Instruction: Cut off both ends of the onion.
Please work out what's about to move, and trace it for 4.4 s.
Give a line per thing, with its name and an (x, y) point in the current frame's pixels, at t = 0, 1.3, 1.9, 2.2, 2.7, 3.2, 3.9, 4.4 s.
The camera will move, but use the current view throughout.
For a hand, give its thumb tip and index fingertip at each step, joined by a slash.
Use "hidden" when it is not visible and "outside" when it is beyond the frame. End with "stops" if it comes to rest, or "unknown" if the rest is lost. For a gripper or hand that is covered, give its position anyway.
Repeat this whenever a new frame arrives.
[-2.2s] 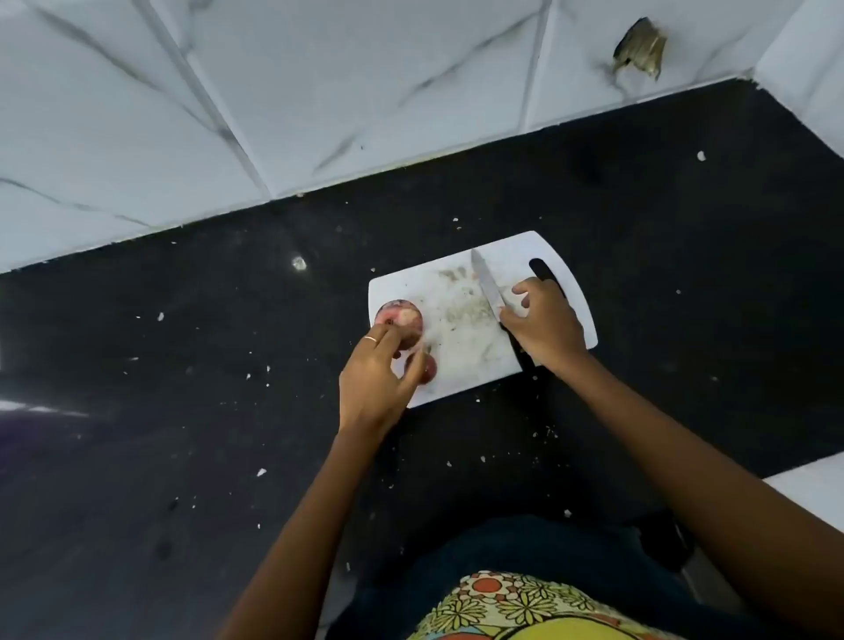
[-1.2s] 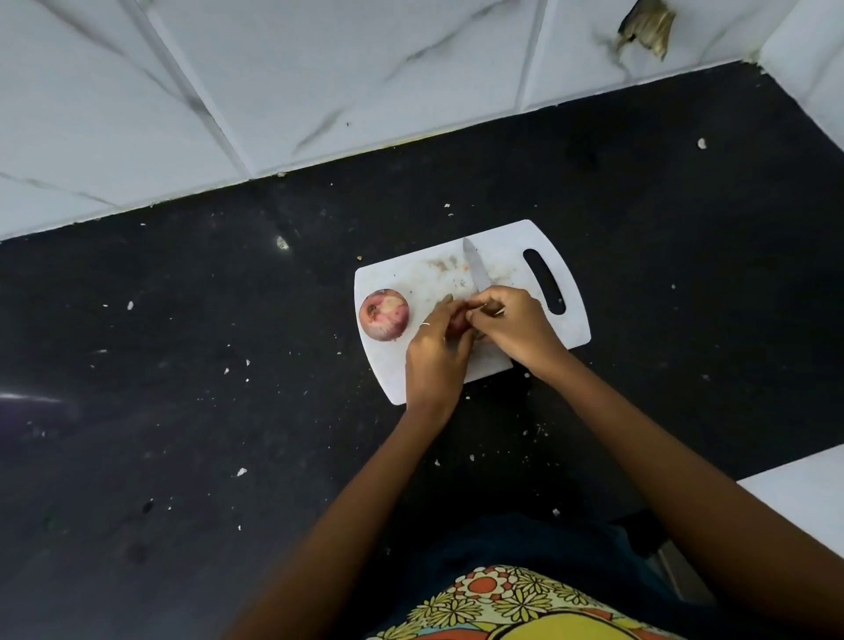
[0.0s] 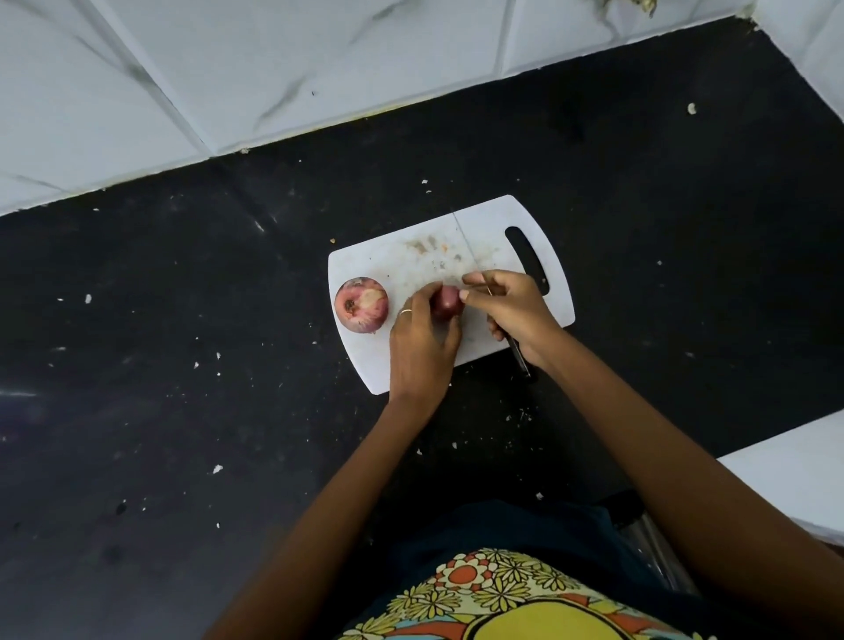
black-handled kitchen knife: (488, 288) (461, 293) (457, 289) (454, 286) (454, 286) (464, 306) (494, 297) (481, 282)
right hand: (463, 292)/(465, 280) (478, 313)/(478, 308) (484, 314)/(476, 301) (482, 313)/(473, 295) (479, 312)/(473, 299) (486, 330)/(478, 308) (458, 293)/(474, 299) (462, 283)/(473, 305)

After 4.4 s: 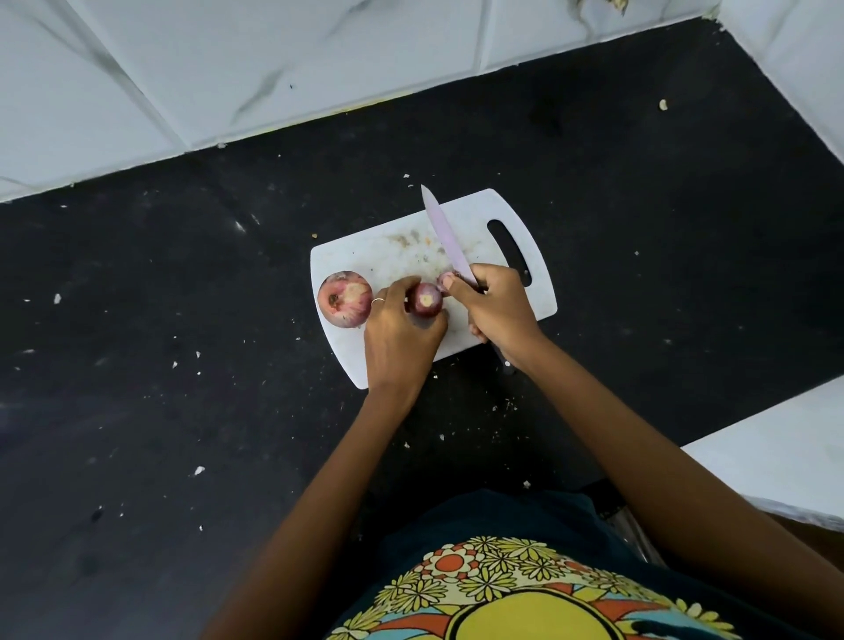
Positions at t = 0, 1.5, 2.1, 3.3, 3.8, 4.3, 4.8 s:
black-handled kitchen knife: (464, 272) (456, 293) (444, 282) (453, 301) (477, 281) (477, 277) (478, 266)
left hand: (444, 307)/(417, 278) (435, 308)/(413, 277) (434, 308)/(414, 280) (436, 311)/(415, 281) (443, 316)/(412, 297) (447, 315)/(421, 287) (443, 311)/(417, 279)
right hand: (446, 275)/(457, 298) (464, 299)/(463, 309) (453, 296)/(455, 296) (472, 322)/(466, 286) (474, 294)/(479, 306) (452, 289)/(451, 279) (455, 271)/(452, 278)

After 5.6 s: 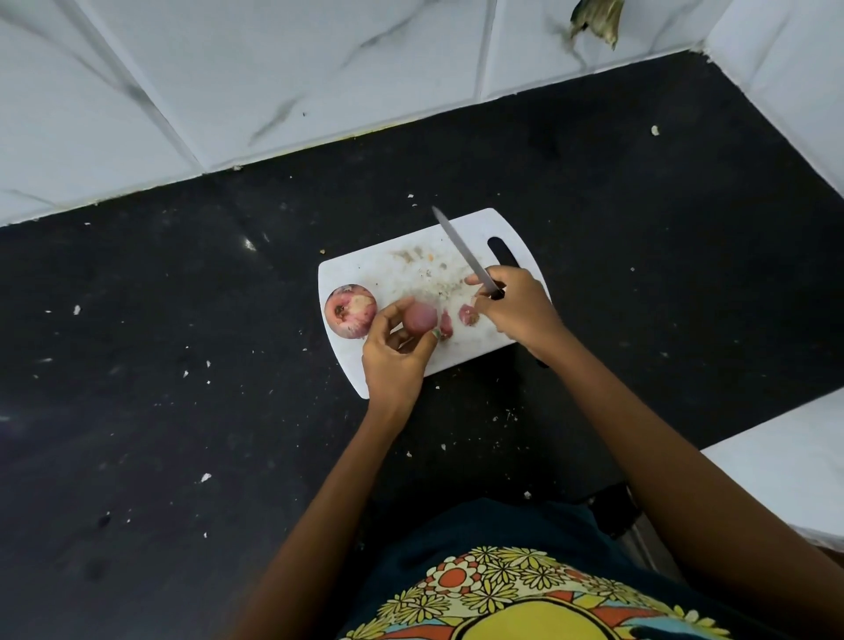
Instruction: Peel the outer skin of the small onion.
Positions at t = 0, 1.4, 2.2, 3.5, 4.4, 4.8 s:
small red onion: (421, 317) (430, 313) (445, 348) (462, 350) (444, 338) (441, 337)
black-handled kitchen knife: (487, 281) (467, 267) stops
left hand: (437, 332)/(413, 301) (450, 332)/(433, 280) (455, 373)/(451, 317) (476, 377)/(474, 326) (458, 362)/(451, 306) (454, 360)/(449, 305)
right hand: (480, 295)/(468, 281) (443, 307)/(443, 299) (458, 341)/(458, 339) (482, 328)/(473, 332) (456, 335)/(459, 321) (465, 328)/(460, 324)

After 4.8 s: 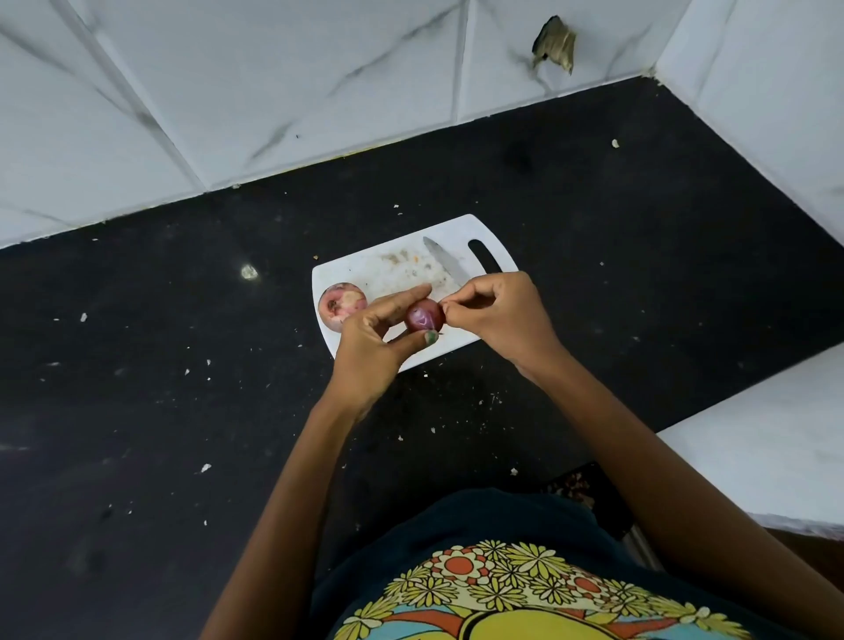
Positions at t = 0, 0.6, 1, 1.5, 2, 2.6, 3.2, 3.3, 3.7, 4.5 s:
small red onion: (425, 317) (420, 309) (422, 304) (416, 308) (412, 306) (412, 305) (412, 307) (414, 310) stops
left hand: (436, 338)/(430, 287) (437, 325)/(423, 282) (431, 324)/(421, 280) (428, 322)/(417, 283) (425, 323)/(411, 283) (416, 316)/(410, 283) (414, 315)/(409, 283) (420, 325)/(412, 286) (432, 326)/(423, 285) (432, 333)/(428, 291)
right hand: (446, 308)/(441, 306) (432, 294)/(432, 295) (456, 302)/(453, 308) (438, 300)/(435, 290) (422, 310)/(425, 294) (437, 311)/(436, 299) (450, 317)/(444, 310) (445, 299)/(438, 292) (422, 309)/(425, 293) (427, 317)/(433, 304)

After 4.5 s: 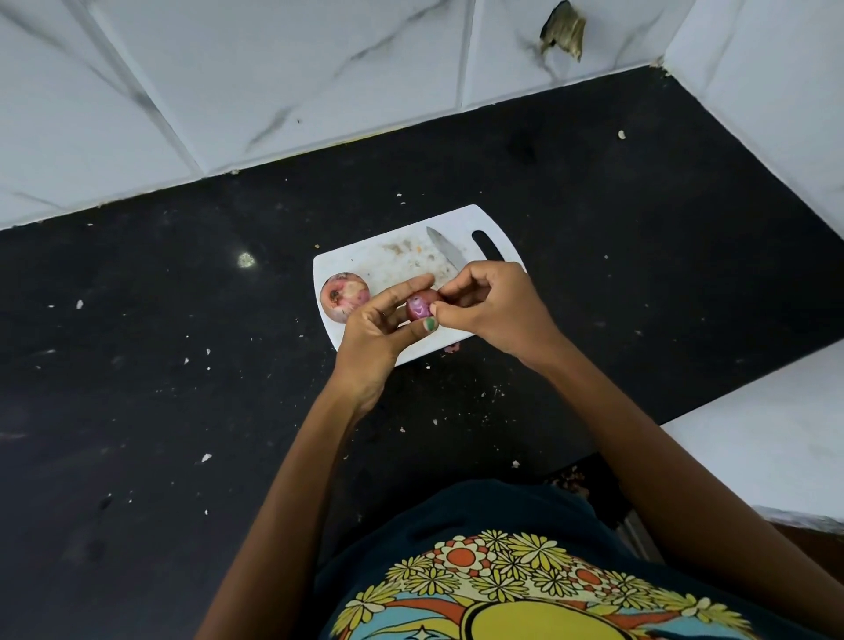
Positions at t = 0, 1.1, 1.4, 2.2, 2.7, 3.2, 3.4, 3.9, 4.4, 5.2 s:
left hand: (437, 325)/(433, 282) (436, 323)/(430, 283) (436, 327)/(429, 285) (420, 310)/(424, 289) (426, 323)/(423, 289) (427, 323)/(423, 287) (428, 325)/(423, 289) (424, 322)/(425, 290) stops
right hand: (433, 309)/(439, 296) (433, 306)/(436, 294) (451, 299)/(443, 293) (456, 306)/(462, 313) (431, 310)/(433, 290) (428, 310)/(435, 294) (434, 311)/(436, 296) (438, 310)/(439, 297) (430, 307)/(437, 296) (444, 298)/(442, 294)

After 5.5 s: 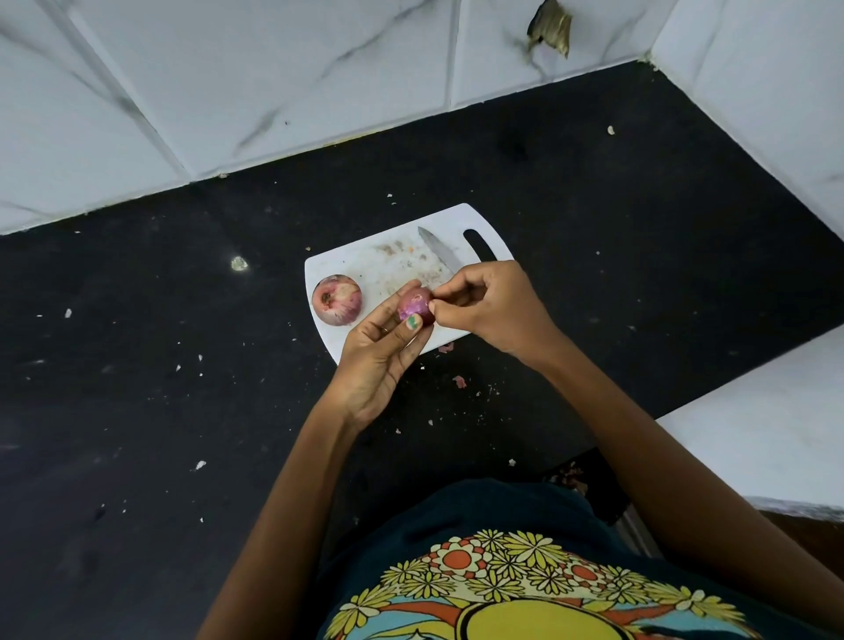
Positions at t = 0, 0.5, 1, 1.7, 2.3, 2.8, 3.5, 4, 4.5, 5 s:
small red onion: (417, 306) (414, 301) (419, 307) (416, 314) (416, 319) (410, 313) (408, 310) (410, 313) (413, 317) (415, 323)
left hand: (418, 320)/(421, 286) (417, 314)/(420, 283) (420, 318)/(425, 284) (428, 334)/(425, 291) (427, 348)/(426, 295) (422, 341)/(420, 291) (418, 340)/(414, 289) (416, 346)/(424, 292) (419, 343)/(428, 295) (414, 348)/(429, 301)
right hand: (431, 307)/(430, 294) (422, 306)/(428, 290) (453, 298)/(457, 294) (423, 313)/(421, 296) (436, 314)/(431, 307) (432, 299)/(431, 295) (433, 293)/(433, 306) (426, 310)/(428, 301) (419, 321)/(427, 308) (433, 311)/(433, 313)

